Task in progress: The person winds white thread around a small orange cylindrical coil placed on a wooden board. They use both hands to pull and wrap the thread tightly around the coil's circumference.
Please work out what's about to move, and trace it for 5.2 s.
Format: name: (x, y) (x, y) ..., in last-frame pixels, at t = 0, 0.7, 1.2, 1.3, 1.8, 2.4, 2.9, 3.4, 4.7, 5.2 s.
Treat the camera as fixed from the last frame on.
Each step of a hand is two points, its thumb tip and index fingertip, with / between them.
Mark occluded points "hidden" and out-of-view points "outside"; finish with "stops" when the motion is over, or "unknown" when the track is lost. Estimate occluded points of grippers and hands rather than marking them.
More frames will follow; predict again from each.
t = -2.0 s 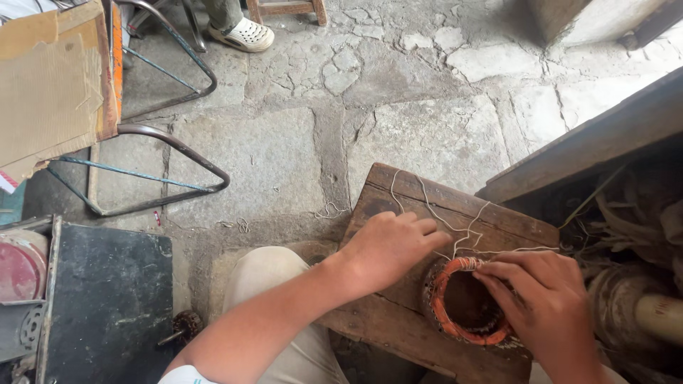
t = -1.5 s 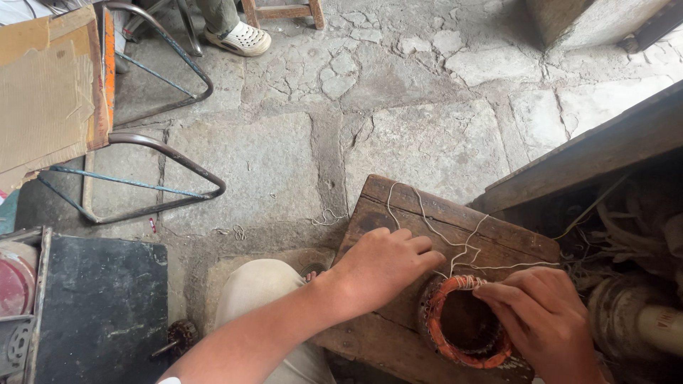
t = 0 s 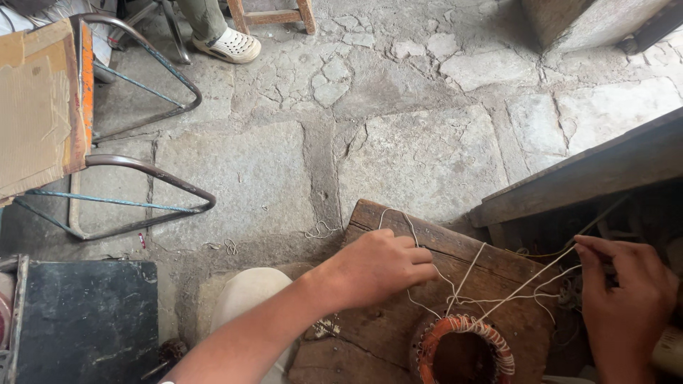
white thread: (502, 300) (514, 304) (505, 304) (503, 304) (496, 300) (485, 299) (484, 306) (496, 319) (503, 342) (453, 317)
left hand: (416, 279)/(433, 274) (421, 276)/(436, 271) (424, 288)/(434, 277) (423, 292)/(432, 278) (422, 300)/(427, 285) (422, 306)/(422, 291) (410, 309)/(423, 299) (398, 310)/(426, 308) (396, 317)/(423, 314) (400, 318)/(424, 314)
right hand: (585, 254)/(588, 251) (604, 261)/(609, 264) (593, 269)/(596, 265) (590, 271)/(591, 265) (577, 266)/(583, 256) (566, 262)/(571, 251) (560, 270)/(563, 260) (618, 268)/(616, 259) (627, 281)/(639, 285) (491, 345)/(501, 342)

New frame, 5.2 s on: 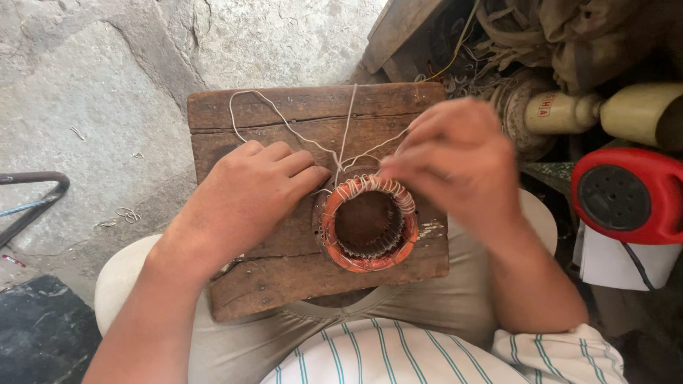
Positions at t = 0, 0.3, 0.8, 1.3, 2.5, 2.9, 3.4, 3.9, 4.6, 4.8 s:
white thread: (344, 161) (393, 153) (388, 150) (339, 153) (335, 150) (338, 157) (339, 164) (344, 168) (354, 162) (353, 163)
left hand: (293, 192)/(317, 174) (295, 190)/(319, 168) (290, 185)/(317, 165) (290, 186)/(316, 165) (323, 182)/(326, 168) (325, 220)/(318, 201) (323, 198)/(311, 181) (334, 218)/(327, 202) (342, 202)/(328, 186) (357, 208)/(344, 196)
right hand: (389, 169)/(396, 160) (484, 50)/(499, 33) (447, 77)/(457, 76) (368, 185)/(374, 170) (358, 189)/(342, 165) (357, 206)/(350, 188) (360, 215)/(364, 202) (356, 226)/(365, 216) (358, 217)/(361, 202) (353, 222)/(356, 195)

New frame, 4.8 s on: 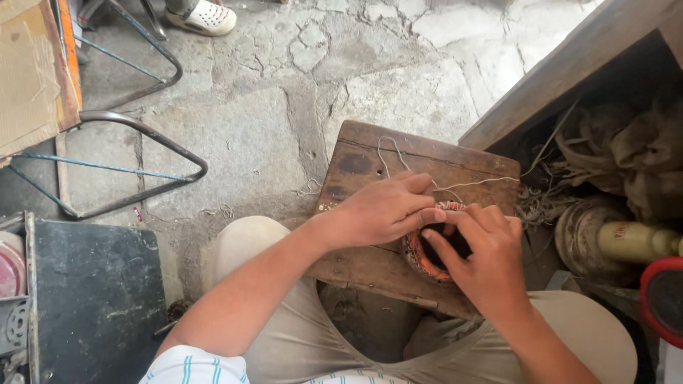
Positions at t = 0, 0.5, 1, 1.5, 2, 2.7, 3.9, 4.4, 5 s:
white thread: (443, 189) (434, 205) (443, 193) (438, 195) (437, 189) (475, 204) (457, 202) (450, 204) (441, 235)
left hand: (439, 217)/(426, 216) (385, 140)/(376, 193) (401, 155)/(405, 172) (417, 173)/(404, 172) (403, 163)/(393, 167) (403, 187)/(403, 149) (429, 196)/(421, 188) (426, 183)/(420, 198) (436, 194)/(455, 180)
right hand: (428, 236)/(438, 214) (571, 287)/(500, 257) (493, 270)/(478, 251) (457, 253)/(435, 235) (471, 238)/(453, 220) (513, 194)/(514, 167) (457, 224)/(460, 217) (462, 234)/(450, 216) (454, 250)/(461, 243)

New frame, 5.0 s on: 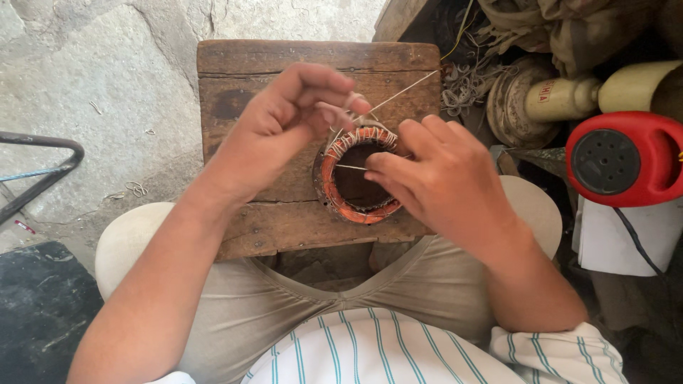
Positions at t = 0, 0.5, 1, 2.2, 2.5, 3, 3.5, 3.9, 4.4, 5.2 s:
white thread: (350, 166) (363, 113) (373, 116) (342, 165) (334, 163) (326, 138) (329, 127) (302, 158) (306, 155) (341, 173)
left hand: (332, 114)/(349, 89) (329, 140)/(367, 62) (358, 117)/(386, 49) (298, 164)/(281, 146) (291, 122)/(265, 102) unknown
right hand: (371, 178)/(375, 168) (370, 194)/(377, 186) (359, 210)/(356, 199) (433, 176)/(412, 170) (462, 179)/(444, 171) (421, 213)/(412, 211) (442, 200)/(431, 194) (459, 185)/(445, 183) (398, 141)/(398, 124) (373, 173)/(374, 182)

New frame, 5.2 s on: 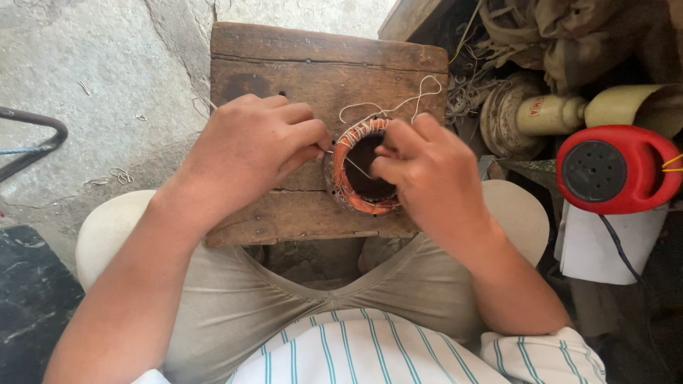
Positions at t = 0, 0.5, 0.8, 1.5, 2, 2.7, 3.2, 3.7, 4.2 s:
white thread: (350, 160) (364, 149) (350, 155) (368, 156) (329, 152) (315, 147) (288, 118) stops
left hand: (317, 152)/(313, 139) (321, 157)/(318, 131) (326, 156)/(324, 124) (319, 156)/(319, 122) (321, 160)/(321, 127) (256, 136)/(237, 130) (199, 59)/(179, 55) (126, 14)/(129, 25) outside/(203, 9)
right hand: (380, 162)/(381, 172) (531, 69)/(544, 35) (367, 165)/(369, 160) (447, 150)/(442, 133) (356, 171)/(362, 164) (447, 185)/(417, 169) (416, 177)/(381, 150) (400, 173)/(376, 160) (398, 182)/(375, 167)

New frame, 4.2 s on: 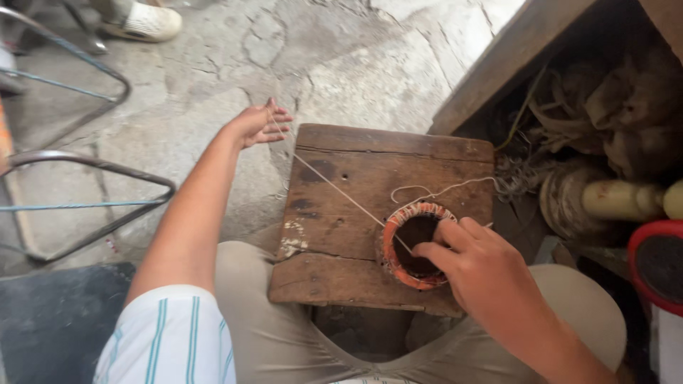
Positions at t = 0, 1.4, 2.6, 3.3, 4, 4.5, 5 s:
orange cylindrical coil: (419, 245) (422, 257) (431, 252) (430, 250) (432, 248) (427, 245) (423, 239)
white thread: (344, 194) (318, 244) (332, 191) (313, 177) (263, 152) (259, 164) (279, 163)
left hand: (278, 92)/(290, 109) (311, 130)/(318, 141) (202, 83)/(226, 110) (92, 30)/(139, 44) outside outside unknown
right hand: (443, 265)/(421, 249) (417, 287)/(405, 285) (427, 264)/(418, 262) (422, 261)/(419, 262) (423, 257)/(416, 257) (422, 253)/(413, 254) (414, 252)/(405, 247)

